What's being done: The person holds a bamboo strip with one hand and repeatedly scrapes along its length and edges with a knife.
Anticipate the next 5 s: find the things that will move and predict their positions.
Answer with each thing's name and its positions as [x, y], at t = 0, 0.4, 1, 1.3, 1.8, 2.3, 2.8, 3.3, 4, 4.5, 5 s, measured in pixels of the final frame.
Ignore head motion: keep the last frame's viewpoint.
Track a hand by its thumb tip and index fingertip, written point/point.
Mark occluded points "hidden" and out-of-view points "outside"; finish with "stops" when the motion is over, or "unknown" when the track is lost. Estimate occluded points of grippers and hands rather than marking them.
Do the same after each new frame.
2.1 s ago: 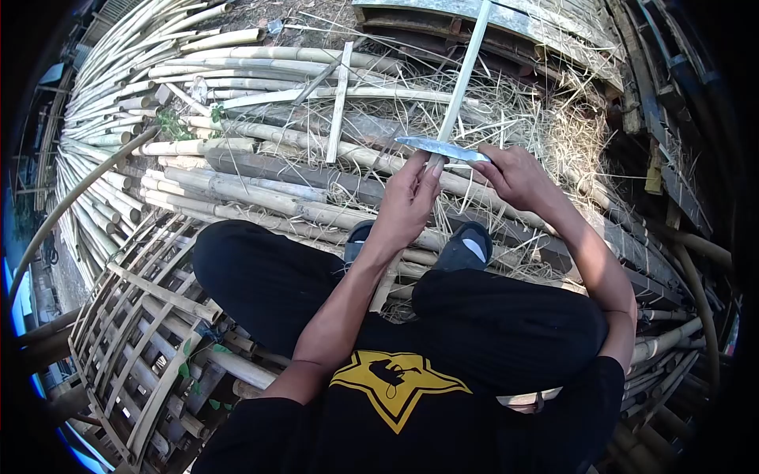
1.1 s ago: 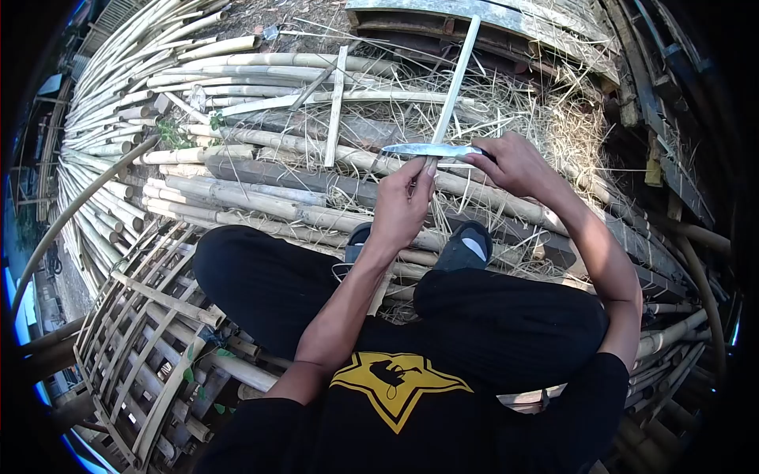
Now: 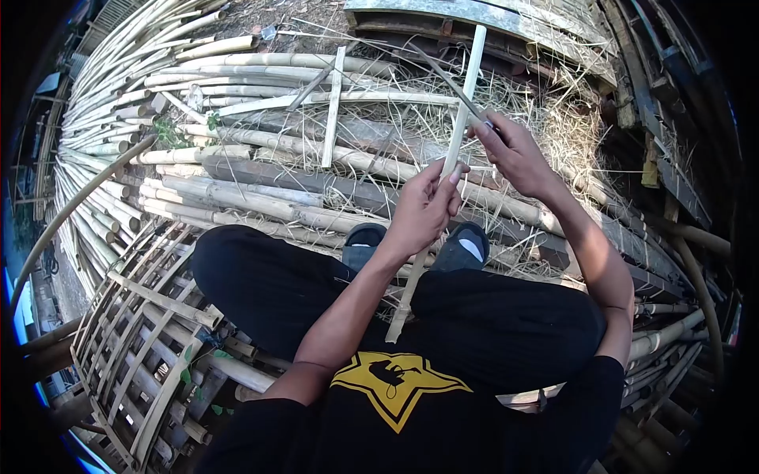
long thin bamboo strip: [448, 169] [429, 165] [451, 177] [447, 179] [423, 184] [422, 189] [426, 184] [437, 186] [418, 188] [424, 184] [416, 186]
black-handled knife: [465, 101] [451, 151] [512, 69] [486, 84] [457, 135] [469, 116] [561, 42] [564, 47] [450, 132] [485, 98] [446, 126]
left hand: [460, 173]/[470, 172] [437, 165]/[443, 152] [458, 177]/[467, 167] [456, 162]/[465, 154] [440, 157]/[451, 148] [441, 164]/[438, 134] [440, 167]/[436, 135] [444, 181]/[451, 145] [427, 164]/[445, 163] [432, 165]/[448, 158] [428, 156]/[441, 155]
right hand: [476, 122]/[481, 142] [472, 161]/[482, 160] [503, 89]/[496, 112] [469, 108]/[476, 130] [475, 143]/[490, 143] [489, 129]/[508, 145] [566, 61]/[560, 82] [570, 58]/[562, 71] [466, 146]/[474, 146] [503, 119]/[518, 136] [466, 134]/[490, 138]

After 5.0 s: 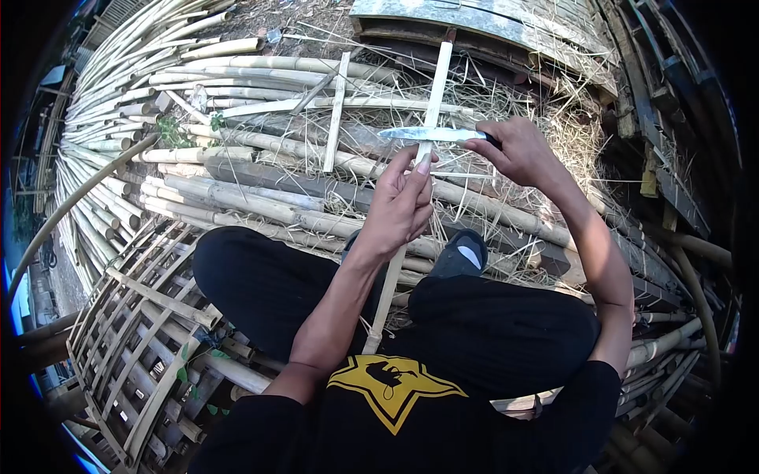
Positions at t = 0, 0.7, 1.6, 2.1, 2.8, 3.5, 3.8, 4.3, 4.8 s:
long thin bamboo strip: [416, 192] [420, 195] [421, 195] [418, 201] [410, 206] [420, 200] [425, 195] [434, 203] [426, 201]
black-handled knife: [447, 134] [448, 143] [446, 141] [480, 101] [540, 72] [454, 149] [557, 56] [560, 59] [480, 89]
left hand: [429, 162]/[442, 162] [433, 176]/[445, 168] [430, 172]/[433, 161] [431, 181]/[432, 164] [421, 189]/[421, 166] [433, 177]/[451, 174] [434, 181]/[453, 176] [439, 196]/[456, 190] [442, 179]/[444, 170]
right hand: [466, 142]/[490, 146] [469, 152]/[486, 161] [467, 146]/[498, 158] [502, 119]/[518, 147] [545, 78]/[555, 106] [464, 157]/[482, 168] [561, 74]/[555, 96] [566, 75]/[563, 100] [453, 117]/[462, 140]

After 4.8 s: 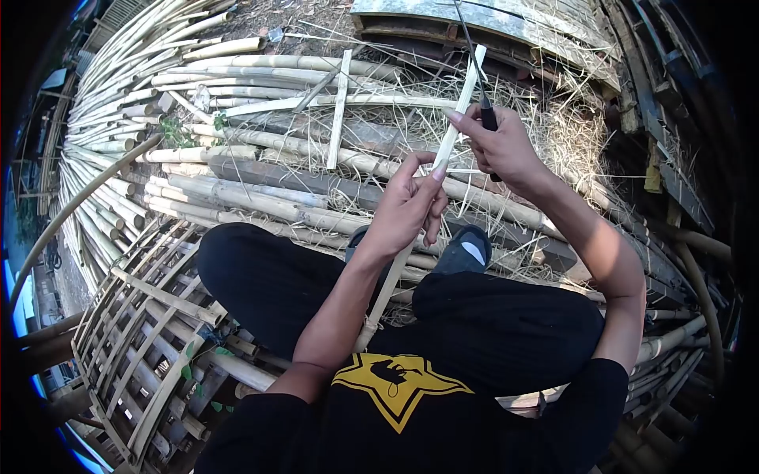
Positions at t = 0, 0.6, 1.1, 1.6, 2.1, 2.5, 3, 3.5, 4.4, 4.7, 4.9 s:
long thin bamboo strip: [428, 196] [439, 108] [440, 124] [434, 115] [448, 114] [432, 110] [430, 103] [444, 109] [446, 100] [443, 94] [457, 109]
black-handled knife: [480, 83] [497, 19] [432, 163] [438, 144] [433, 174] [532, 70] [430, 181] [545, 73] [427, 170] [437, 149] [530, 68]
left hand: [443, 173]/[446, 165] [424, 171]/[430, 186] [430, 175]/[430, 179] [434, 173]/[428, 157] [429, 180]/[427, 188] [439, 176]/[438, 188] [436, 193]/[423, 196] [438, 187]/[434, 191] [419, 176]/[416, 178] [418, 171]/[412, 179] [424, 180]/[416, 188]
right hand: [453, 112]/[463, 134] [497, 36]/[493, 59] [451, 175]/[463, 178] [455, 161]/[472, 166] [455, 182]/[463, 177] [536, 88]/[534, 109] [446, 189]/[456, 191] [545, 82]/[547, 111] [447, 176]/[464, 176] [455, 155]/[475, 152] [538, 77]/[548, 98]

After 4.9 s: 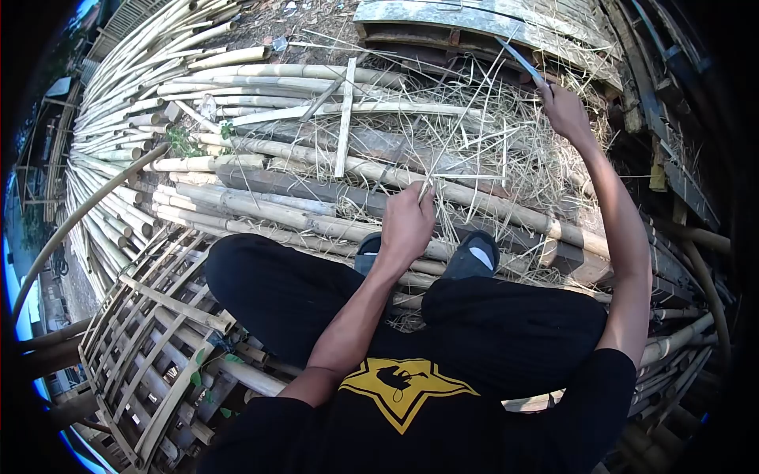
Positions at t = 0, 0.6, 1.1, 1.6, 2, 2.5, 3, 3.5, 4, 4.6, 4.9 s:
long thin bamboo strip: [461, 116] [460, 108] [449, 102] [452, 98] [437, 116] [451, 126] [470, 127] [488, 128] [503, 130] [463, 113] [468, 110]
black-handled knife: [533, 72] [464, 135] [445, 160] [588, 68] [455, 153] [468, 127] [524, 100] [534, 102] [550, 95] [440, 175] [453, 163]
left hand: [431, 187]/[423, 195] [445, 184]/[447, 190] [438, 177]/[437, 174] [437, 188]/[442, 191] [421, 171]/[431, 176] [429, 181]/[439, 181] [447, 186]/[452, 188] [453, 200]/[450, 193] [455, 201]/[447, 191] [426, 185]/[425, 185] [432, 183]/[432, 180]
right hand: [541, 81]/[551, 102] [481, 144]/[497, 157] [463, 166]/[478, 163] [590, 81]/[594, 99] [472, 164]/[482, 169] [481, 140]/[492, 153] [513, 107]/[506, 125] [516, 101]/[506, 111] [529, 95]/[524, 106] [460, 184]/[471, 186] [470, 172]/[483, 169]

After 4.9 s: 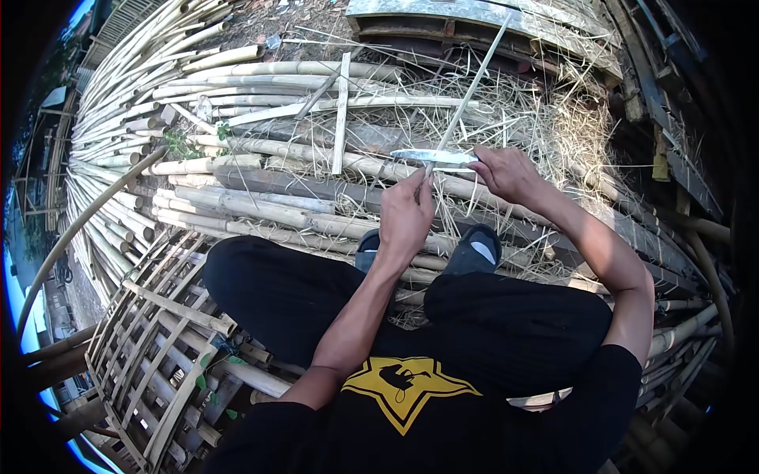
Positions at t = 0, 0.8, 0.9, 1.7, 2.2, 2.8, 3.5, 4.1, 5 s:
long thin bamboo strip: [464, 103] [455, 108] [456, 104] [454, 109] [460, 106] [479, 112] [469, 126] [460, 110] [451, 113]
black-handled knife: [451, 158] [449, 164] [444, 177] [579, 78] [453, 179] [578, 87] [500, 104] [485, 132] [464, 159]
left hand: [429, 179]/[429, 176] [429, 183]/[429, 182] [430, 186]/[430, 187] [427, 194]/[426, 192] [431, 185]/[428, 185] [438, 199]/[436, 192] [435, 194]/[433, 191] [440, 185]/[447, 191] [446, 185]/[451, 188]
right hand: [468, 167]/[482, 163] [469, 172]/[475, 171] [460, 188]/[468, 186] [574, 85]/[577, 105] [470, 185]/[484, 189] [576, 94]/[579, 115] [514, 116]/[525, 130] [497, 144]/[507, 156] [480, 166]/[496, 180]

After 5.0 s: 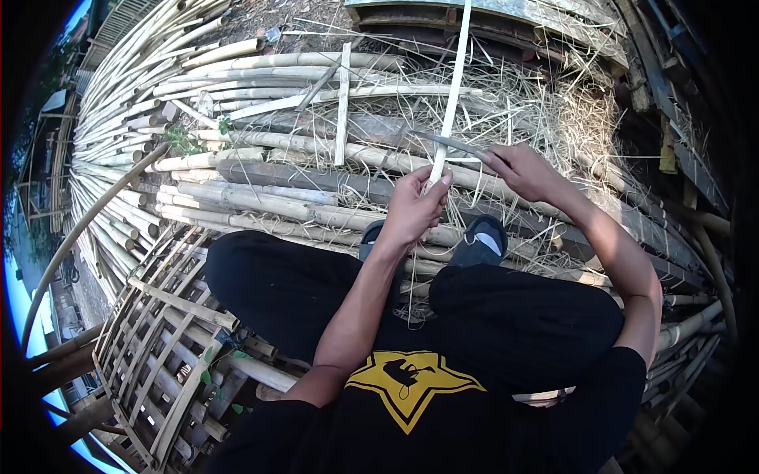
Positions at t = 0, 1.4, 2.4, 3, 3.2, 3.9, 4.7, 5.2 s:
long thin bamboo strip: [453, 101] [499, 104] [479, 95] [493, 139] [464, 143] [458, 139] [449, 139] [455, 143]
black-handled knife: [467, 148] [501, 104] [576, 80] [522, 95] [472, 113] [560, 82] [459, 160] [518, 92]
left hand: [448, 176]/[454, 178] [469, 193]/[471, 200] [451, 190]/[451, 192] [472, 190]/[476, 200] [455, 185]/[461, 189] [449, 181]/[457, 175] [450, 174]/[457, 174] [453, 172]/[461, 159]
right hand: [484, 155]/[500, 170] [480, 123]/[495, 144] [579, 88]/[579, 104] [500, 111]/[510, 126] [486, 133]/[495, 149] [562, 93]/[571, 115] [475, 168]/[486, 170] [528, 103]/[539, 116]

